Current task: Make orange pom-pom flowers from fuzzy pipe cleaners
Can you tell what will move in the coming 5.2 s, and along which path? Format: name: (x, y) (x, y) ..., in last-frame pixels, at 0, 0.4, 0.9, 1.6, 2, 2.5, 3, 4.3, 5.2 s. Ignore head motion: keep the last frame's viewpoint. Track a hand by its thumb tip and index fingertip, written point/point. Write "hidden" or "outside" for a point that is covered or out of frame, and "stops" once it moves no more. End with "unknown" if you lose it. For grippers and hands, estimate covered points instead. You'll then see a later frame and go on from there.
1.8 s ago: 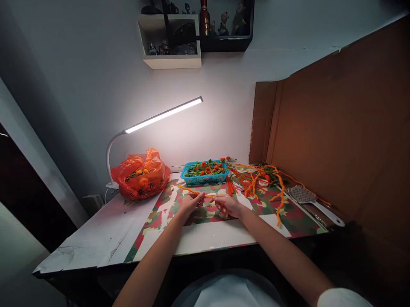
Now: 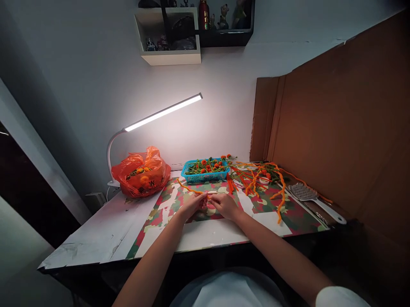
orange fuzzy pipe cleaner: (195, 192) (196, 192) (194, 189) (190, 184) (198, 184) (190, 185) (195, 190) (194, 191) (199, 185)
left hand: (209, 192)/(206, 201) (211, 195)/(209, 200) (206, 190)/(204, 199) (198, 185)/(198, 190) (205, 190)/(205, 194) (198, 185)/(201, 185) (193, 182)/(197, 182) (162, 184)/(161, 193) (175, 182)/(174, 186)
right hand: (209, 200)/(213, 208) (209, 199)/(211, 207) (209, 197)/(211, 204) (209, 198)/(208, 205) (207, 203)/(205, 210) (210, 196)/(210, 206) (205, 202)/(209, 214) (219, 185)/(222, 195) (225, 184)/(224, 191)

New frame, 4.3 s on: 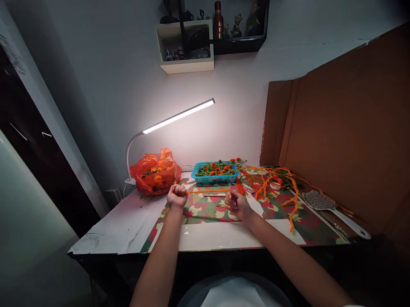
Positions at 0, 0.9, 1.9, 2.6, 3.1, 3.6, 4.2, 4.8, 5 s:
orange fuzzy pipe cleaner: (204, 192) (209, 186) (203, 192) (204, 190) (201, 195) (205, 186) (210, 193) (195, 239) (194, 242)
left hand: (174, 184)/(173, 193) (186, 182)/(184, 187) (173, 186)/(176, 182) (173, 187)/(175, 182) (167, 184)/(171, 181) (174, 180)/(186, 177) (190, 182)/(192, 184) (220, 199)/(217, 206) (219, 199)/(216, 207)
right hand: (229, 188)/(232, 198) (235, 187)/(233, 194) (228, 195)/(233, 204) (230, 191)/(233, 200) (226, 201)/(233, 208) (231, 190)/(230, 198) (239, 189)/(237, 186) (219, 198)/(216, 202) (218, 199)/(219, 202)

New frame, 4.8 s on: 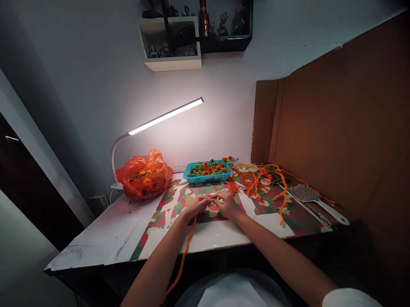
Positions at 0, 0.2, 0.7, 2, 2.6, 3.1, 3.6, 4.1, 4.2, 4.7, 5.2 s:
orange fuzzy pipe cleaner: (188, 241) (188, 244) (187, 245) (189, 244) (190, 246) (188, 246) (186, 249) (187, 242) (187, 241) (244, 151) (260, 170)
left hand: (213, 199)/(210, 206) (212, 199)/(210, 207) (211, 199)/(208, 207) (212, 195)/(208, 199) (213, 195)/(210, 201) (213, 199)/(208, 203) (216, 200)/(214, 205) (215, 202)/(210, 207) (215, 202)/(210, 207) (206, 190)/(209, 198) (210, 195)/(209, 201)
right hand: (212, 198)/(209, 201) (211, 199)/(213, 202) (212, 200)/(213, 204) (213, 196)/(214, 197) (214, 197)/(214, 199) (215, 194)/(214, 200) (213, 199)/(217, 204) (215, 203)/(218, 206) (216, 203)/(218, 206) (270, 151)/(264, 152) (268, 174)/(268, 176)

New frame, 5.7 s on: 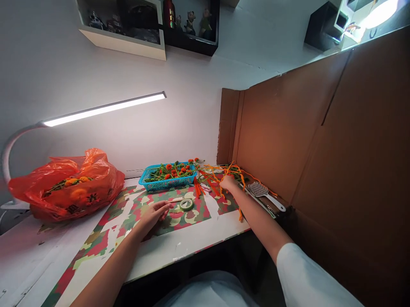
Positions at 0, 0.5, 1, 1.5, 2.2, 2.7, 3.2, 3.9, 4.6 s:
long orange fuzzy pipe cleaner: (242, 175) (240, 175) (236, 174) (237, 161) (236, 157) (237, 163) (240, 169) (238, 177) (238, 166)
right hand: (220, 186)/(224, 182) (218, 178)/(221, 181) (224, 152)/(225, 158) (239, 138)/(238, 143) (237, 136)/(237, 143) (232, 149)/(231, 153) (241, 158)/(240, 161) (235, 183)/(240, 181) (239, 158)/(238, 158)

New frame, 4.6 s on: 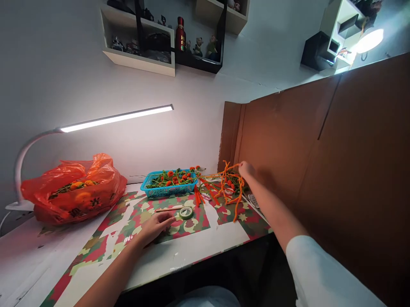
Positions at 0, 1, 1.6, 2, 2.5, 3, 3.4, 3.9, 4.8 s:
long orange fuzzy pipe cleaner: (239, 175) (187, 187) (179, 215) (184, 228) (207, 240) (230, 156) (238, 148) (235, 207) (238, 209)
thin wooden stick: (172, 208) (172, 208) (172, 208) (172, 208) (172, 208) (171, 210) (173, 199) (167, 185) (179, 196)
left hand: (177, 218)/(173, 224) (182, 196)/(185, 189) (177, 218)/(177, 217) (182, 228)/(181, 234) (209, 243)/(208, 246) (167, 208)/(168, 203) (160, 204)/(161, 208) (165, 203)/(165, 201) (164, 204)/(164, 206)
right hand: (240, 167)/(239, 168) (186, 191)/(181, 187) (182, 215)/(182, 220) (185, 232)/(186, 235) (166, 187)/(163, 196) (199, 108)/(199, 121) (179, 146)/(178, 143) (168, 204)/(168, 208) (169, 208)/(168, 211)

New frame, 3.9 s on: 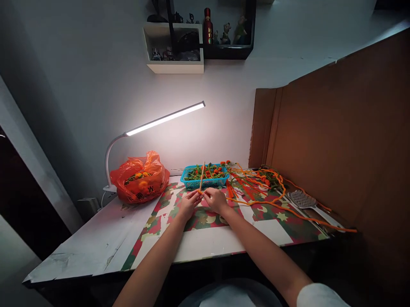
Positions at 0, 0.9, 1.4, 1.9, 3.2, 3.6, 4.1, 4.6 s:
long orange fuzzy pipe cleaner: (272, 204) (275, 206) (275, 206) (277, 206) (254, 182) (255, 181) (257, 190) (260, 192)
thin wooden stick: (202, 177) (213, 188) (217, 198) (215, 200) (209, 189) (212, 185) (213, 184) (222, 206)
left hand: (201, 193)/(200, 192) (200, 194)/(200, 196) (202, 201)/(202, 203) (203, 203)/(203, 202) (204, 201)/(204, 205) (201, 196)/(202, 201) (204, 195)/(204, 199) (207, 205)/(204, 211)
right hand: (203, 195)/(204, 198) (204, 198)/(203, 200) (205, 204)/(207, 205) unknown

